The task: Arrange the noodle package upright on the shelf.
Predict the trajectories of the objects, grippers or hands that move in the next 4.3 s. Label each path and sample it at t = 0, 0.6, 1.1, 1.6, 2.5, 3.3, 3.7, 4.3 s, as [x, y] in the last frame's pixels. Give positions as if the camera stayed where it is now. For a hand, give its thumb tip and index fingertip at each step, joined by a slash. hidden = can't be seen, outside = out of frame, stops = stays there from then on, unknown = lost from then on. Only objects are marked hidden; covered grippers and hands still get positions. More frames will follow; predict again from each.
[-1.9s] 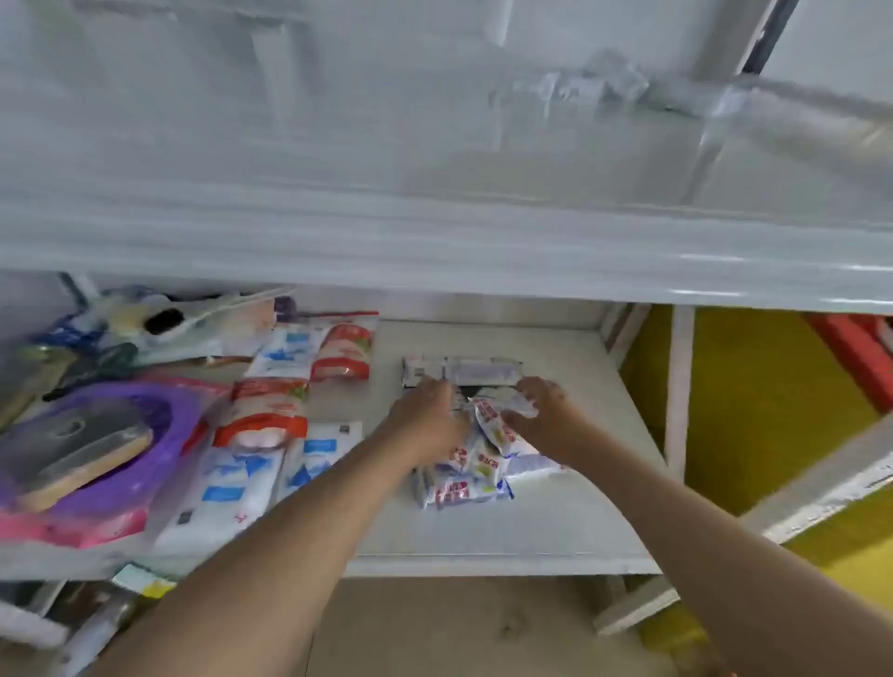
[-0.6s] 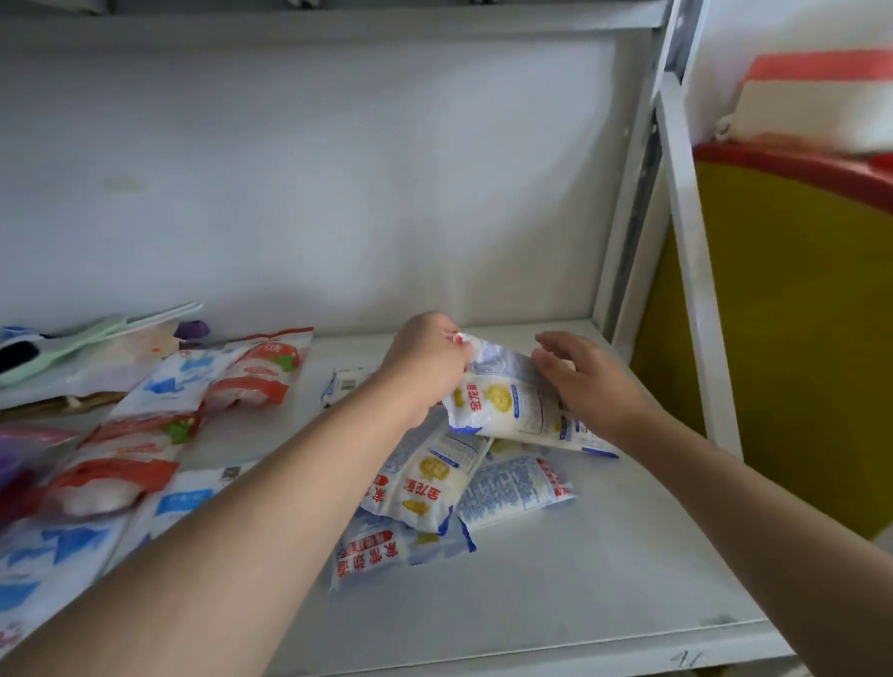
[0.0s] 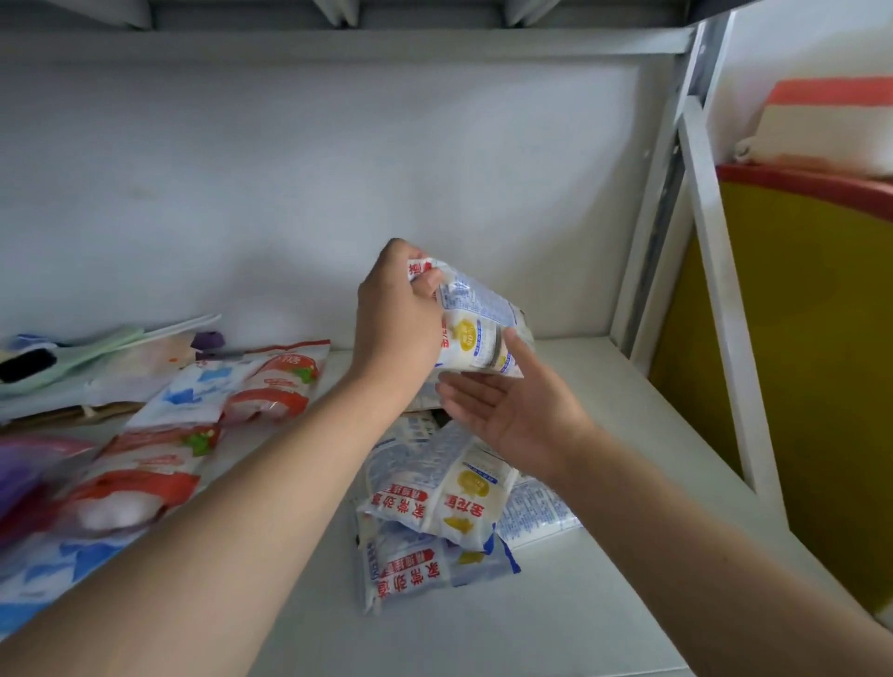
blue and white noodle package: [472, 321] [378, 323] [322, 287] [326, 304] stops
noodle package with loose blue strip: [446, 486] [446, 486] [446, 486] [446, 486] [446, 486] [446, 486] [474, 485] [454, 468]
left hand: [423, 266]/[425, 266] [369, 343]/[357, 323] [350, 330]/[340, 313] [345, 339]/[337, 329] [343, 340]/[318, 323] [473, 412]/[441, 411] [509, 461]/[462, 461] [473, 450]/[446, 455]
right hand: [496, 332]/[453, 371] [409, 343]/[420, 323] [354, 315]/[368, 293] [358, 337]/[362, 317] [358, 341]/[369, 333] [451, 365]/[462, 352] [465, 380]/[473, 365] [484, 367]/[481, 375]

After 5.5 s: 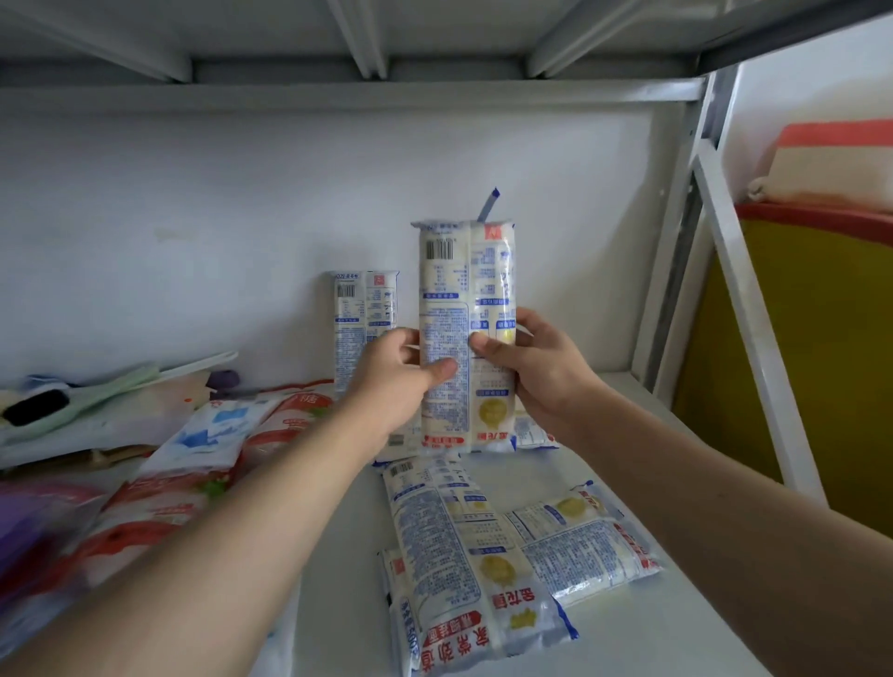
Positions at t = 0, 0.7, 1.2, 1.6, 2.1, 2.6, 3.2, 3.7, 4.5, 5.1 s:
noodle package with loose blue strip: [467, 335] [421, 293] [425, 327] [425, 341] stops
blue and white noodle package: [519, 433] [519, 433] [519, 433] [519, 433] [519, 433] [519, 433] [435, 424] [463, 384] [523, 336] [504, 336]
left hand: [457, 364]/[443, 346] [415, 318]/[407, 306] [422, 348]/[410, 335] [408, 366]/[398, 333] [409, 365]/[395, 353] [407, 395]/[387, 410] [419, 406]/[398, 422] [443, 373]/[430, 378] [487, 382]/[461, 361] [502, 399]/[488, 375]
right hand: [473, 348]/[482, 322] [433, 337]/[435, 318] [436, 362]/[434, 348] [434, 371]/[434, 361] [433, 369]/[438, 366] [444, 411]/[446, 388] [498, 439]/[481, 420] [526, 414]/[500, 381] [518, 345]/[511, 334] [498, 348]/[501, 337]

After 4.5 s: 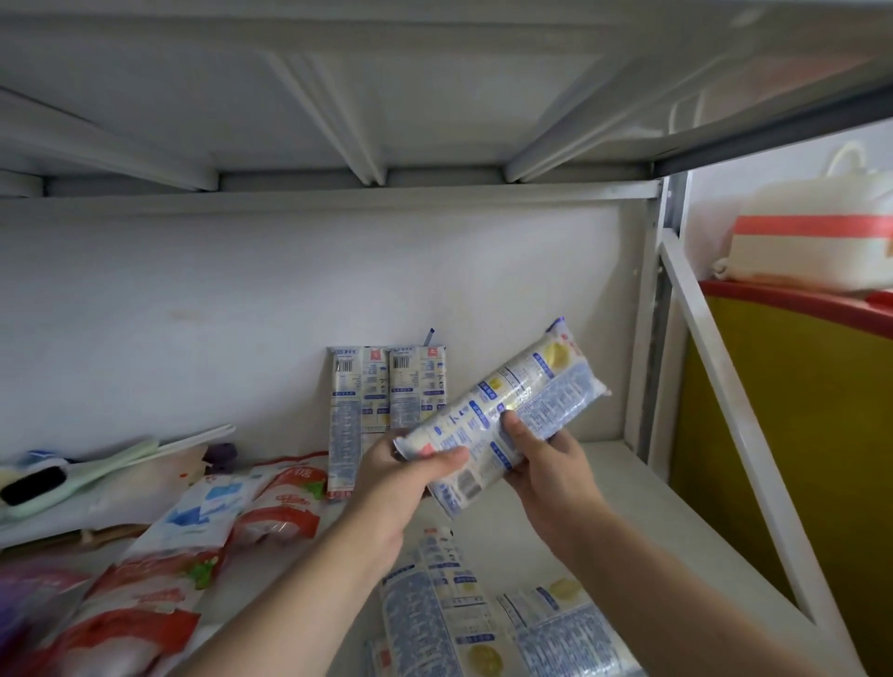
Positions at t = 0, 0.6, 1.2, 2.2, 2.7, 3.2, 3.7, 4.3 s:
blue and white noodle package: [502, 416] [484, 418] [497, 419] [477, 419] [477, 414] stops
blue and white noodle package: [444, 617] [444, 617] [444, 617] [444, 617] [444, 617] [444, 617] [444, 617] [462, 596]
left hand: [474, 458]/[450, 436] [489, 475]/[475, 451] [502, 457]/[475, 430] [479, 472]/[462, 420] [485, 476]/[463, 422] [453, 468]/[451, 432] [385, 544]/[373, 529] [439, 520]/[424, 523]
right hand: [504, 420]/[498, 409] [483, 425]/[487, 413] [505, 440]/[503, 437] [484, 434]/[482, 432] [483, 428]/[483, 428] [491, 431]/[517, 423] [468, 520]/[480, 539] [442, 502]/[462, 520]

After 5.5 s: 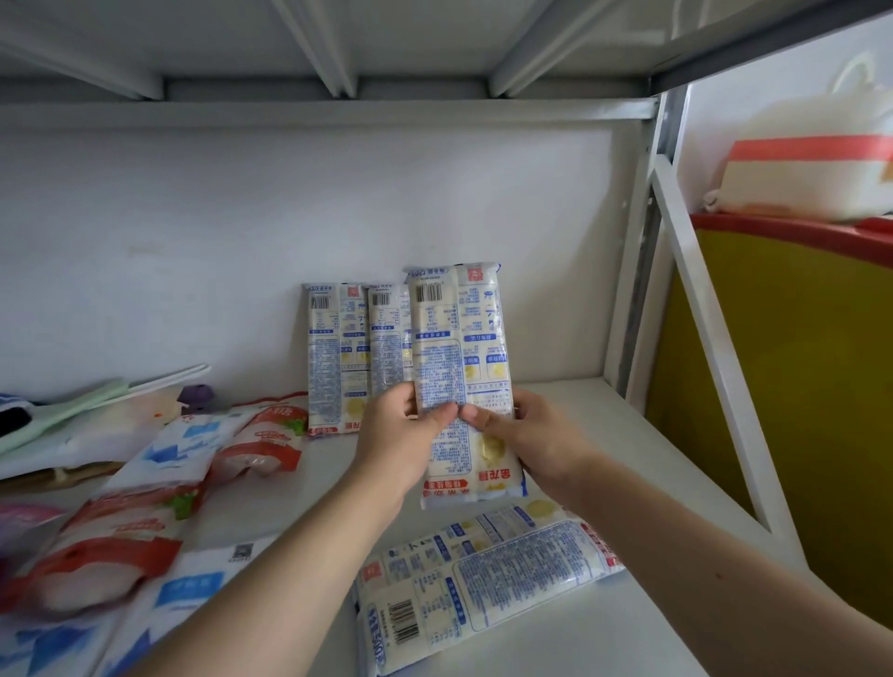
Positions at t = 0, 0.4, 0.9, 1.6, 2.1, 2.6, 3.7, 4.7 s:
blue and white noodle package: [463, 381] [516, 360] [534, 348] [518, 347] stops
blue and white noodle package: [481, 579] [481, 579] [481, 579] [481, 579] [481, 579] [481, 579] [509, 503] [516, 381]
left hand: [453, 398]/[447, 383] [510, 384]/[478, 354] [519, 379]/[506, 341] [520, 403]/[499, 354] [511, 404]/[495, 356] [454, 441]/[457, 415] [377, 390]/[378, 409] [520, 393]/[505, 383]
right hand: [465, 410]/[462, 403] [527, 384]/[520, 370] [539, 363]/[534, 356] [521, 360]/[515, 353] [515, 357]/[525, 356] [477, 426]/[484, 411] [463, 474]/[486, 462] [526, 399]/[519, 393]

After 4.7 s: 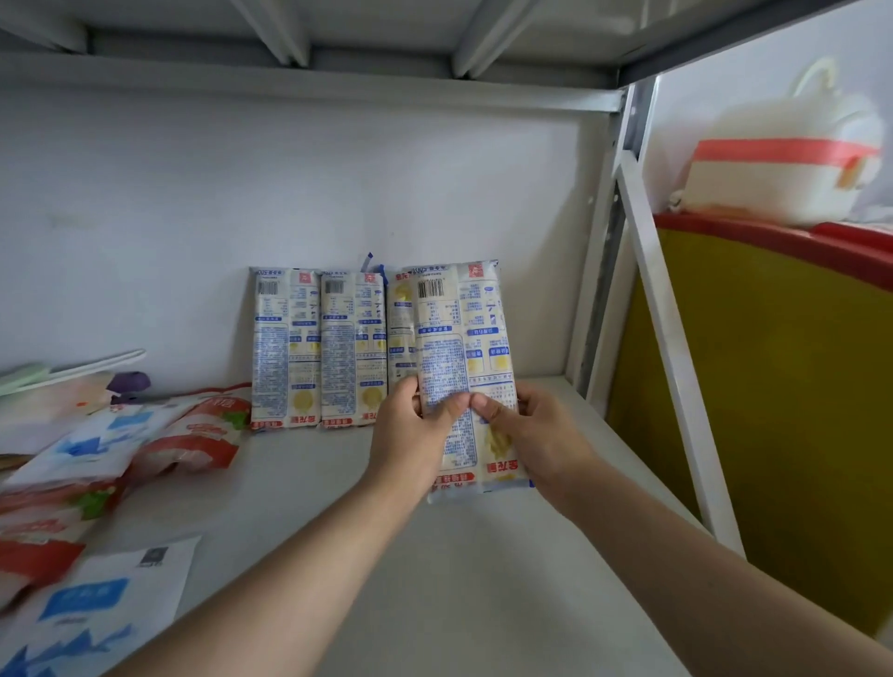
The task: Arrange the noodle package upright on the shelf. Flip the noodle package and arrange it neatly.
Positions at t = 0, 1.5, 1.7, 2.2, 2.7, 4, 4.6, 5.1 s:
blue and white noodle package: [467, 377] [538, 341] stops
left hand: [468, 390]/[453, 379] [542, 403]/[527, 357] [537, 402]/[526, 358] [535, 407]/[524, 364] [512, 421]/[498, 371] [267, 422]/[261, 402] [272, 381]/[275, 371] [265, 384]/[275, 374]
right hand: [473, 396]/[469, 389] [538, 353]/[538, 350] [538, 352]/[538, 350] [537, 351]/[542, 354] [526, 359]/[537, 341] [281, 439]/[307, 382] [277, 415]/[288, 385] [280, 418]/[286, 375]

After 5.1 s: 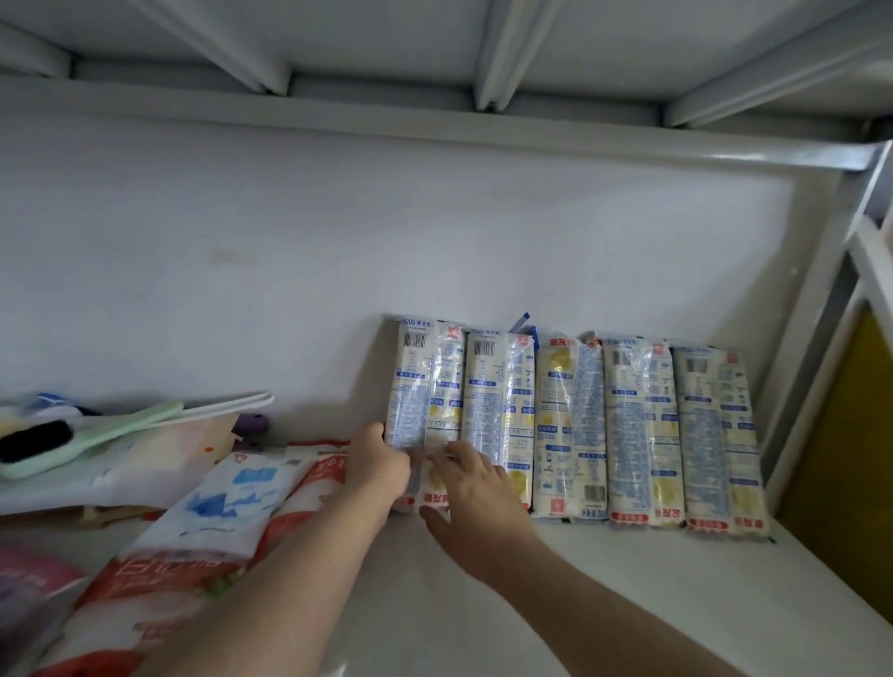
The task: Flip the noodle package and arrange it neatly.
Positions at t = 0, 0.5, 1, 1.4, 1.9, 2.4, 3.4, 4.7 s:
blue and white noodle package: [426, 409] [416, 388] [545, 437] [546, 522] [546, 535] [550, 527] [511, 523] [430, 449]
left hand: [397, 450]/[406, 439] [404, 434]/[392, 418] [485, 475]/[450, 461] [454, 464]/[474, 408] [491, 358]/[490, 379] [547, 356]/[539, 369] [443, 339]/[465, 366] [435, 493]/[410, 456]
right hand: [422, 501]/[427, 447] [449, 501]/[454, 462] [589, 444]/[541, 470] [550, 510]/[523, 504] [538, 538]/[546, 461] [605, 372]/[581, 380] [567, 362]/[546, 373] [442, 509]/[446, 502]

